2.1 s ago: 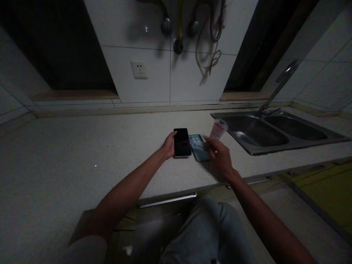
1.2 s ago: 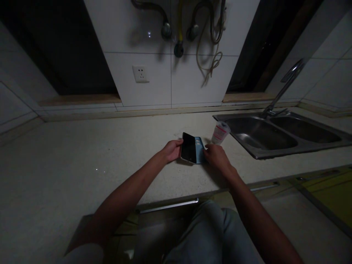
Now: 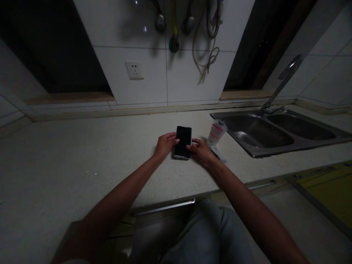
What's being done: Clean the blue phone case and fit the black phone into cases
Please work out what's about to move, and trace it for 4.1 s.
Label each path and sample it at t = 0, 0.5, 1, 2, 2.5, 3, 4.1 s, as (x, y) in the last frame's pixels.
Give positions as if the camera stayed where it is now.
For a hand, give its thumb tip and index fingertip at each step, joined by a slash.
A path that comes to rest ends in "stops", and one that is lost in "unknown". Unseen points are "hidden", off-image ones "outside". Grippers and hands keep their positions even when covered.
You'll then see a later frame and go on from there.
black smartphone: (183, 142) (184, 142) (180, 147) (181, 147) (184, 144) (179, 153) (177, 153)
blue phone case: (183, 145) (184, 144) (181, 149) (181, 149) (184, 146) (180, 154) (178, 155)
left hand: (180, 140)/(177, 134) (181, 140)/(176, 129) (175, 138)/(174, 139) (179, 139)/(179, 143) (182, 152)/(180, 151) (172, 137)/(170, 149) (162, 139)/(160, 143)
right hand: (185, 146)/(189, 142) (186, 147)/(189, 142) (185, 150)/(183, 145) (185, 147)/(187, 148) (187, 145)/(191, 147) (182, 150)/(182, 152) (192, 147)/(194, 154)

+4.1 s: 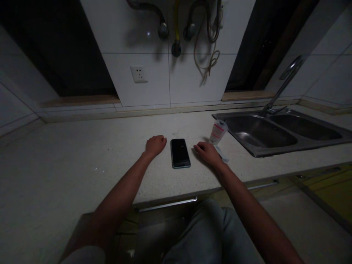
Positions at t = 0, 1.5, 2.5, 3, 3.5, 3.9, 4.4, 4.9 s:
black smartphone: (180, 153) (181, 147) (178, 147) (178, 146) (176, 145) (177, 145) (180, 146) (180, 147)
blue phone case: (180, 154) (181, 149) (178, 149) (178, 148) (177, 145) (178, 147) (180, 148) (180, 149)
left hand: (166, 139)/(164, 143) (181, 137)/(185, 140) (170, 132)/(184, 137) (166, 131)/(185, 136) (163, 130)/(181, 136) (165, 131)/(180, 135) (175, 135)/(182, 139) (178, 138)/(181, 140)
right hand: (194, 146)/(196, 153) (190, 145)/(183, 140) (189, 146)/(185, 144) (190, 145)/(186, 144) (186, 152)/(183, 151) (187, 152)/(183, 153) (190, 150)/(186, 152) (191, 150)/(186, 153)

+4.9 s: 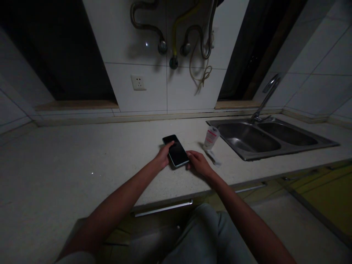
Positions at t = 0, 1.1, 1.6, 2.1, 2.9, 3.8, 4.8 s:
black smartphone: (176, 151) (174, 150) (177, 144) (176, 143) (175, 148) (170, 149) (168, 148)
blue phone case: (177, 153) (174, 150) (180, 144) (180, 142) (173, 143) (169, 144) (186, 141)
right hand: (186, 154)/(182, 157) (184, 155)/(179, 154) (186, 151)/(182, 151) (185, 158)/(181, 157) (181, 156)/(179, 148) (177, 158)/(175, 150) (193, 143)/(190, 147)

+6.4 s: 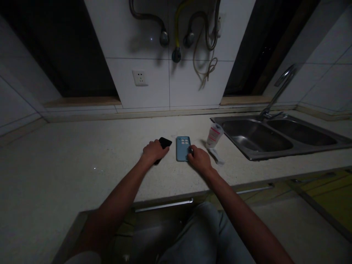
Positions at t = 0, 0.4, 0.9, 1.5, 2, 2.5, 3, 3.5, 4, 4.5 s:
black smartphone: (163, 147) (164, 150) (159, 155) (159, 156) (158, 153) stops
white and pink cleanser tube: (214, 136) (214, 136) (214, 136) (214, 136) (214, 136) (211, 137) (207, 139) (203, 146) stops
left hand: (168, 147)/(158, 145) (171, 147)/(159, 145) (170, 149)/(157, 143) (169, 146)/(161, 142) (170, 140)/(169, 137) (184, 152)/(186, 151) (193, 152)/(188, 140) (198, 156)/(194, 147) (198, 154)/(196, 146) (199, 153)/(194, 148)
right hand: (190, 154)/(190, 149) (190, 154)/(189, 150) (189, 156)/(188, 152) (189, 158)/(186, 153) (198, 149)/(195, 146) unknown

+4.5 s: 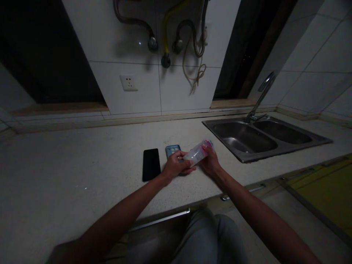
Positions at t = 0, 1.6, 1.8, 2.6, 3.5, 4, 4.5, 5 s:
white and pink cleanser tube: (198, 153) hidden (231, 142) (222, 143) (210, 145) (204, 151) (203, 150) (206, 147)
white cleaning wipe: (212, 161) (212, 161) (212, 161) (187, 155) (185, 160) (186, 162) (186, 163) (188, 163)
left hand: (194, 161)/(189, 155) (196, 160)/(199, 155) (207, 166)/(214, 163) (181, 154)/(186, 149) (181, 152)/(187, 149) (182, 150)/(189, 151) (182, 150)/(190, 150) (185, 155)/(187, 151)

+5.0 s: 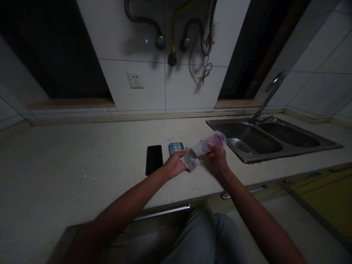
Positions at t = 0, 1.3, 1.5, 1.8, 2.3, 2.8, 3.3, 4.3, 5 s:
white and pink cleanser tube: (208, 145) (207, 152) (205, 153) (210, 147) (213, 143) stops
white cleaning wipe: (190, 161) (189, 159) (187, 158) (189, 158) (183, 154) (181, 152) (184, 149) (188, 141) (184, 140)
left hand: (187, 152)/(190, 149) (189, 152)/(189, 151) (189, 152)/(189, 152) (190, 152)/(192, 151) (184, 145)/(185, 149) (181, 143)/(179, 150) (175, 143)/(173, 144) (173, 145)/(177, 146) (172, 142)/(175, 143)
right hand: (208, 143)/(209, 141) (196, 155)/(200, 147) (194, 156)/(199, 149) (200, 150)/(204, 148) (206, 145)/(213, 142) (188, 155)/(189, 144) (184, 143)/(184, 144) (190, 137)/(189, 142) (184, 144)/(183, 142)

